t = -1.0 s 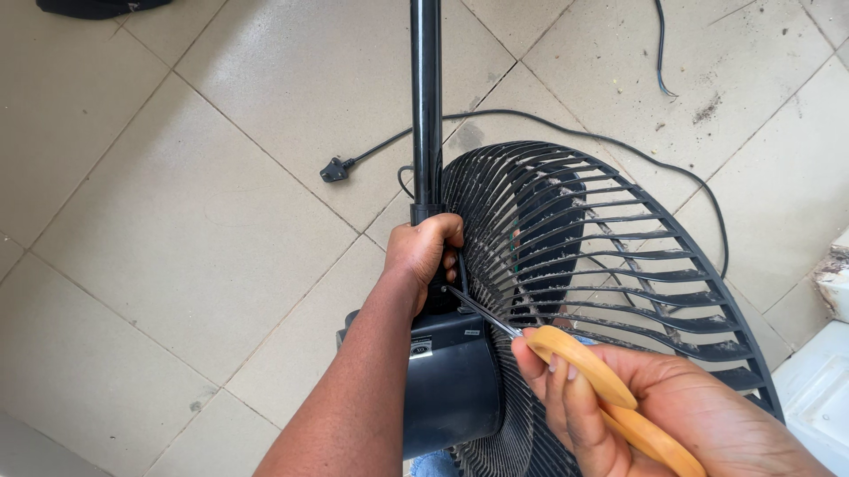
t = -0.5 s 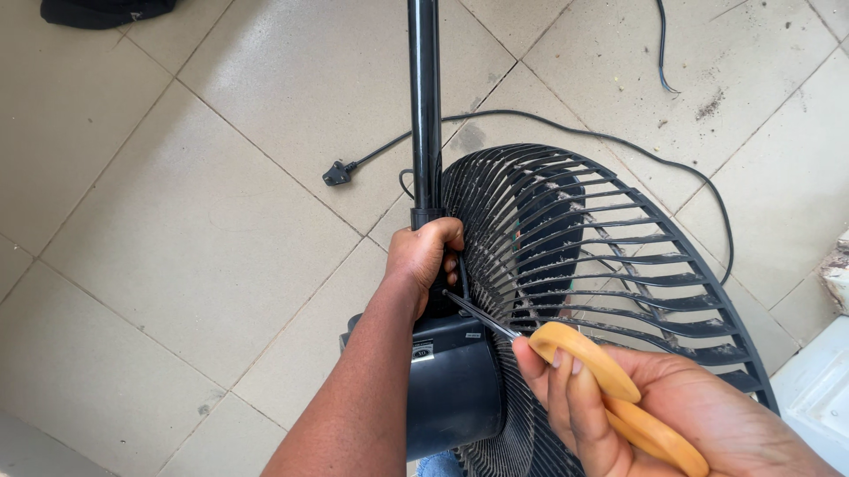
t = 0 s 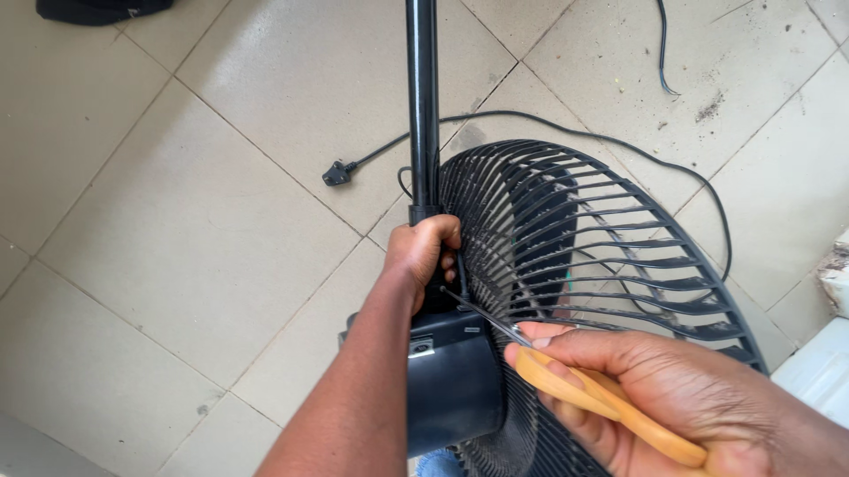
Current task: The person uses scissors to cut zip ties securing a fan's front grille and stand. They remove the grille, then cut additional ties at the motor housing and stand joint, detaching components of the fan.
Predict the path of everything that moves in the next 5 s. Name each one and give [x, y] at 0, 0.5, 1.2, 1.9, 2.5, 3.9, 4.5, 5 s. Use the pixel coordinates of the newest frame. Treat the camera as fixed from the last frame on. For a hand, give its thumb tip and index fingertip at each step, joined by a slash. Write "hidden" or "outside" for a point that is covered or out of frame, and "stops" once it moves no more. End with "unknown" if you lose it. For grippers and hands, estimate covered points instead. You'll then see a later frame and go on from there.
orange-handled scissors: [557, 371] [539, 364] [560, 342] [530, 379] [545, 357] [537, 384] [555, 394] [572, 400]
black pedestal fan: [482, 285] [485, 282] [488, 283] [482, 285] [483, 285] [484, 286] [492, 289] [501, 283]
left hand: [461, 234]/[456, 245] [464, 236]/[458, 250] [464, 236]/[460, 247] [463, 237]/[459, 249] [464, 235]/[460, 247] [466, 242]/[463, 249] [453, 223]/[455, 237] [454, 214]/[444, 223]
right hand: [556, 333]/[536, 336] [528, 362]/[515, 337] [530, 337]/[514, 313] [524, 365]/[520, 343] [517, 338]/[505, 319] [538, 405]/[510, 330] [551, 414]/[533, 338] [560, 420]/[543, 342]

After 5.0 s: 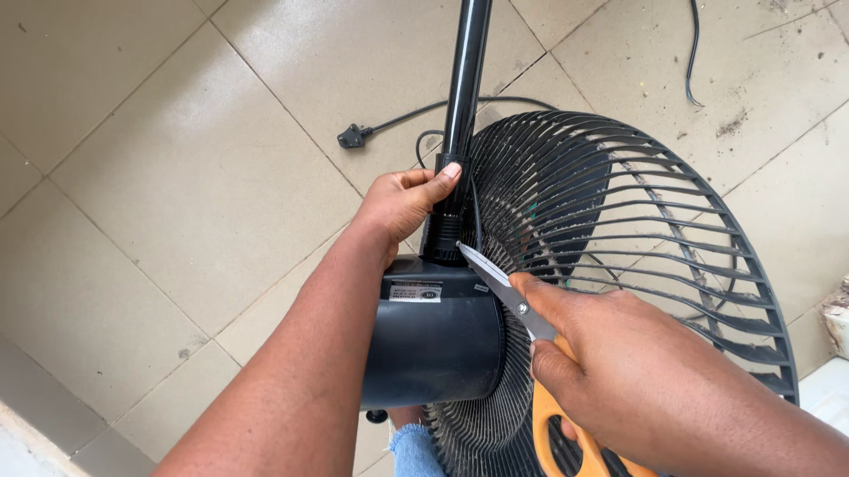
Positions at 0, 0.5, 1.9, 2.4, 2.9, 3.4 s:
orange-handled scissors: [554, 347] [561, 272] [319, 376] [330, 375] [338, 371] [344, 379]
black pedestal fan: [496, 245] [496, 243] [484, 238] [470, 232] [478, 229] [471, 220]
left hand: [459, 166]/[448, 182] [457, 178]/[419, 159] [306, 353]/[315, 348] [343, 333]/[347, 351] [339, 334]/[339, 352] [338, 337]/[359, 349]
right hand: [541, 361]/[532, 294] [557, 277]/[556, 216] [450, 270]/[444, 258] [446, 156]/[407, 123] [457, 219]/[418, 220] [444, 202]/[418, 210]

